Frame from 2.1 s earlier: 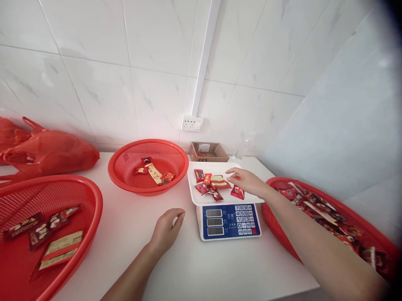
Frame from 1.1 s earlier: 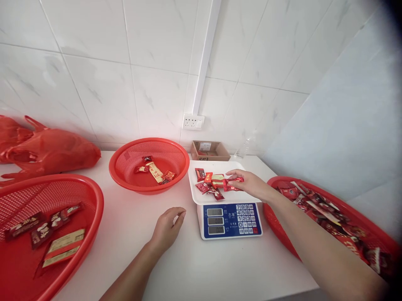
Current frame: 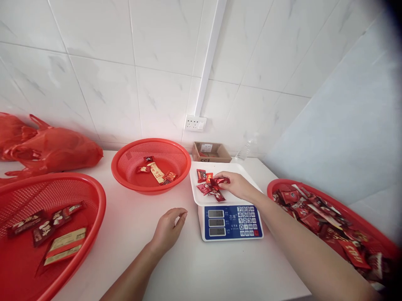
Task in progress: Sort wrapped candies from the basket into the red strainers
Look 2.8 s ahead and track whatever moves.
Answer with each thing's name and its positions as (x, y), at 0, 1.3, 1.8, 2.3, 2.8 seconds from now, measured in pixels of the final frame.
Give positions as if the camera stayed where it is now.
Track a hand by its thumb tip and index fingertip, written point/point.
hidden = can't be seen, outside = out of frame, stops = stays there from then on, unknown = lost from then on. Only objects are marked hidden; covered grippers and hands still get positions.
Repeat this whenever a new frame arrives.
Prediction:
right hand: (221, 183)/(213, 179) (222, 176)/(217, 170) (263, 190)/(259, 185) (277, 204)/(273, 198) (218, 182)/(215, 177)

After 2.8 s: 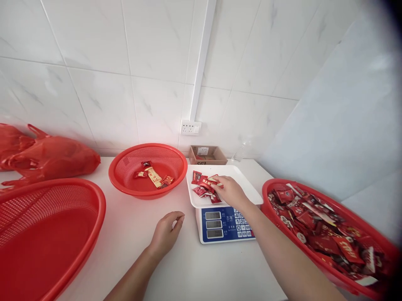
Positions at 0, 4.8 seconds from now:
left hand: (182, 218)/(185, 218) (220, 195)/(212, 185)

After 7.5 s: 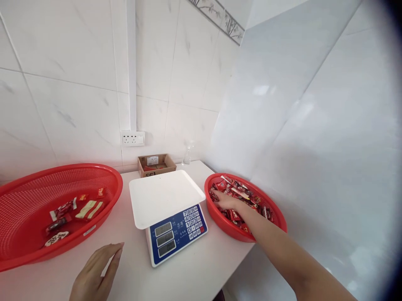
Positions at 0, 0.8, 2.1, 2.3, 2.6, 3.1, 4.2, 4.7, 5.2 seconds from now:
plain red square candy packet: hidden hidden hidden hidden hidden (201, 178) (154, 195) stops
right hand: (214, 206)/(208, 194) (218, 197)/(216, 194) (243, 212)/(238, 203) (245, 203)/(240, 201) (244, 185)/(243, 190) (210, 172)/(209, 178) (239, 233)/(227, 213) (244, 201)/(236, 196) (187, 187)/(182, 185)

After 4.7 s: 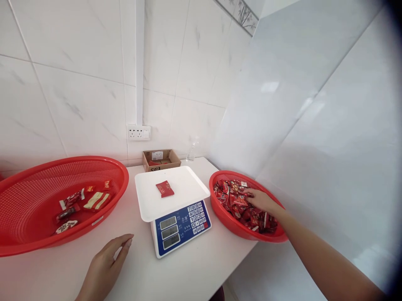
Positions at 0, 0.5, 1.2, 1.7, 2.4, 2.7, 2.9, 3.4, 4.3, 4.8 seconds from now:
red candy packet with white lettering: hidden (185, 187) (165, 200) (165, 200) (165, 200) (165, 200) (165, 200) (165, 200) (165, 200) hidden
red candy packet with gold label: hidden hidden hidden (197, 178) (151, 203) stops
dark red candy packet: hidden hidden hidden (204, 191) (181, 183) (183, 183) (184, 183) (177, 212) (166, 203) (160, 198)
right hand: (249, 198)/(241, 193) (192, 183)/(188, 180) (227, 179)/(224, 176) (197, 179)/(197, 177) (171, 171)/(175, 175) (173, 171)/(175, 175) (174, 171)/(175, 175) (166, 186)/(165, 181) (169, 193)/(156, 189) (210, 227)/(209, 231)

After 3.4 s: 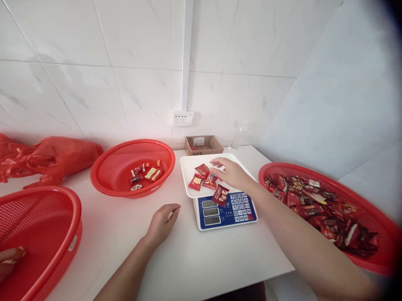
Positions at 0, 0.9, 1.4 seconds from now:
dark red candy packet: (220, 195) (209, 184) (203, 179)
right hand: (211, 168)/(209, 164) (213, 176)/(200, 171) (260, 218)/(256, 222)

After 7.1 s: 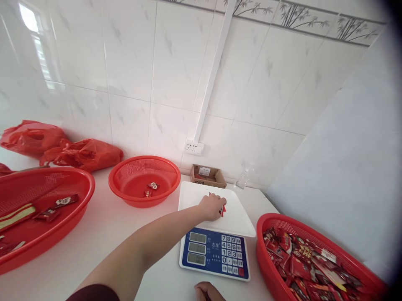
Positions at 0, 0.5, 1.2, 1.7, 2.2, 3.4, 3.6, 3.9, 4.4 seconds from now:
handful of red wrapped candies: hidden hidden hidden hidden hidden (210, 191) (211, 195) (216, 197) (213, 192)
left hand: (219, 213)/(225, 205) (168, 191)/(167, 176) (168, 216)/(169, 203) (171, 233)/(174, 226) (171, 232)/(173, 228) (167, 225)/(171, 226) stops

